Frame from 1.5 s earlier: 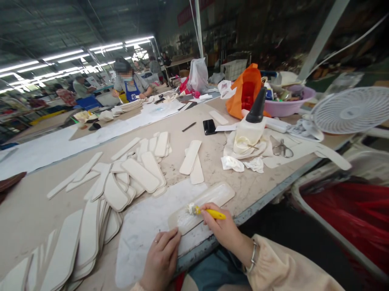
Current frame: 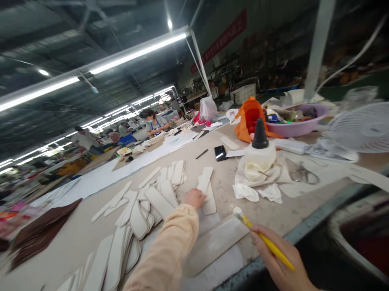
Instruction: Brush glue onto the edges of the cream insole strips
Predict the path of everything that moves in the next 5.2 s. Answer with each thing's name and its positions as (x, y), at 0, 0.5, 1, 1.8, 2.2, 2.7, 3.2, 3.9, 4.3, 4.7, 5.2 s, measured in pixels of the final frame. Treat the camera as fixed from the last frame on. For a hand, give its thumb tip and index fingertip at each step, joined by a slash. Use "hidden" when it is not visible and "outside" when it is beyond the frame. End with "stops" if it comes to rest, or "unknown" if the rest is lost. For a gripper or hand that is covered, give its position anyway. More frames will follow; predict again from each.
yellow glue brush: (265, 240) (269, 237) (273, 234) (267, 237) (249, 225) (247, 224) (247, 223) (248, 223) (247, 223) (242, 224) (244, 235)
cream insole strip: (204, 181) (207, 181) (194, 168) (230, 275) (215, 244) (215, 243) (216, 242) (217, 241) (217, 242) (214, 244) (213, 245)
left hand: (207, 196)/(204, 193) (205, 195)/(202, 192) (192, 187)/(190, 186) (204, 286)/outside (190, 255)/(185, 245) (191, 251)/(186, 243) (191, 259)/(184, 243) (192, 261)/(191, 250) (192, 261)/(192, 251) stops

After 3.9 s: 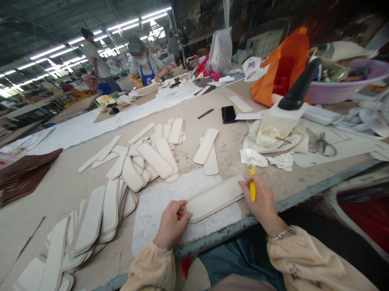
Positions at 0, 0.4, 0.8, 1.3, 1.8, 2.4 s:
yellow glue brush: (252, 186) (252, 186) (247, 186) (245, 195) (251, 192) (262, 192)
cream insole strip: (215, 198) (216, 199) (215, 200) (214, 201) (218, 201) (223, 200)
left hand: (189, 213)/(188, 204) (190, 212)/(189, 204) (190, 211)/(188, 203) (189, 209)/(186, 201) (193, 208)/(190, 201) (193, 206)/(190, 202)
right hand: (241, 182)/(246, 184) (243, 182)/(245, 185) (244, 188)/(238, 187) (236, 198)/(241, 197) (245, 193)/(248, 194) (255, 193)/(256, 193)

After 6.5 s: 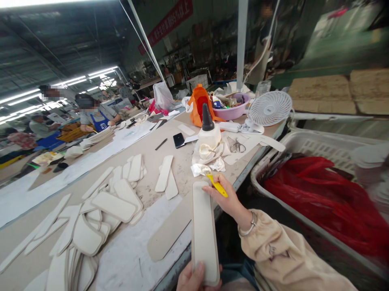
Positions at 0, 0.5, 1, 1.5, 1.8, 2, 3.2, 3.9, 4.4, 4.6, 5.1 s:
yellow glue brush: (217, 186) (217, 186) (217, 187) (208, 185) (198, 203) (188, 230) (197, 203) (188, 221) (208, 193) (208, 194) (209, 207)
cream insole strip: (205, 231) (208, 231) (207, 234) (191, 229) (186, 237) (187, 234) (186, 235) (187, 233) (180, 235) (155, 242) (158, 238)
wide beige backing strip: (205, 233) (208, 233) (207, 236) (191, 231) (186, 239) (187, 236) (186, 237) (187, 235) (180, 237) (155, 243) (157, 240)
right hand: (206, 188)/(217, 186) (208, 186)/(216, 186) (208, 186)/(216, 186) (200, 188)/(206, 186) (191, 209)/(194, 207) (184, 247)/(187, 241) (192, 211)/(194, 207) (185, 234)/(188, 229) (201, 196)/(203, 195) (200, 200)/(206, 196) (198, 217)/(207, 209)

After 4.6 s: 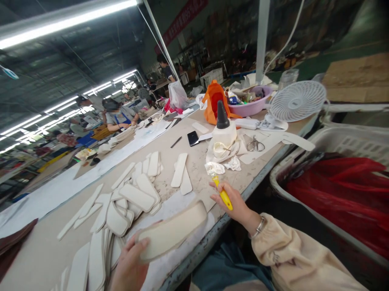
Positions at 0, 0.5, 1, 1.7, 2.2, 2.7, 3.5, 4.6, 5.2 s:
yellow glue brush: (222, 192) (223, 205) (227, 199) (225, 198) (219, 197) (218, 196) (217, 199) (216, 207) (232, 198)
cream insole strip: (172, 231) (172, 225) (180, 217) (184, 217) (191, 217) (198, 217) (197, 219) (192, 220) (176, 188)
wide beige backing strip: (172, 233) (172, 227) (180, 219) (184, 219) (191, 219) (198, 218) (197, 221) (192, 221) (176, 189)
left hand: (151, 239)/(154, 226) (140, 220)/(141, 207) (151, 221)/(149, 213) (155, 220)/(153, 214) (163, 222)/(164, 223) (173, 222)/(171, 218) (173, 222)/(172, 221) unknown
right hand: (213, 198)/(220, 194) (212, 214)/(221, 207) (216, 206)/(226, 202) (216, 202)/(224, 200) (213, 201)/(218, 199) (213, 200)/(216, 198) (213, 201)/(214, 200) (211, 213)/(212, 209) (222, 198)/(227, 199)

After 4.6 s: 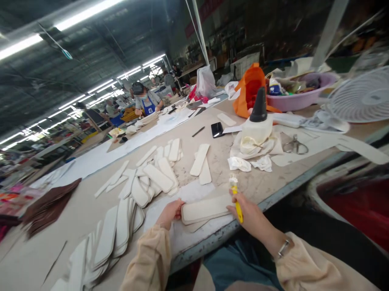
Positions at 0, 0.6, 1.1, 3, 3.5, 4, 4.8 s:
yellow glue brush: (237, 203) (263, 198) (259, 194) (259, 139) (263, 140) (245, 165) (213, 209)
cream insole strip: (208, 209) (197, 175) (179, 149) stops
wide beige backing strip: (208, 210) (197, 176) (179, 150) stops
wide beige backing strip: (205, 217) (205, 217) (205, 217) hidden hidden (200, 203) (197, 204)
right hand: (231, 207)/(232, 204) (251, 196)/(256, 198) (249, 194)/(253, 196) (252, 139)/(255, 141) (256, 138)/(259, 141) unknown

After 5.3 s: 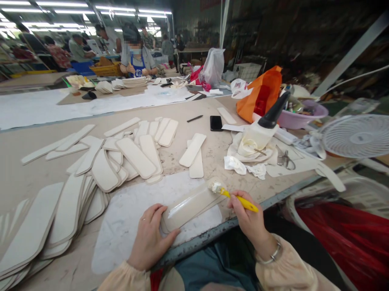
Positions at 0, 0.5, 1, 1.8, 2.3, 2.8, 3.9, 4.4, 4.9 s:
yellow glue brush: (236, 198) (213, 210) (228, 202) (205, 225) (216, 222) (230, 205) (201, 237) (231, 200) (229, 206)
right hand: (232, 198)/(231, 197) (211, 206)/(210, 213) (226, 206)/(222, 198) (206, 228)/(199, 221) (216, 225)/(209, 221) (225, 203)/(221, 205) (199, 242)/(192, 238) (229, 202)/(224, 196) (224, 206)/(220, 203)

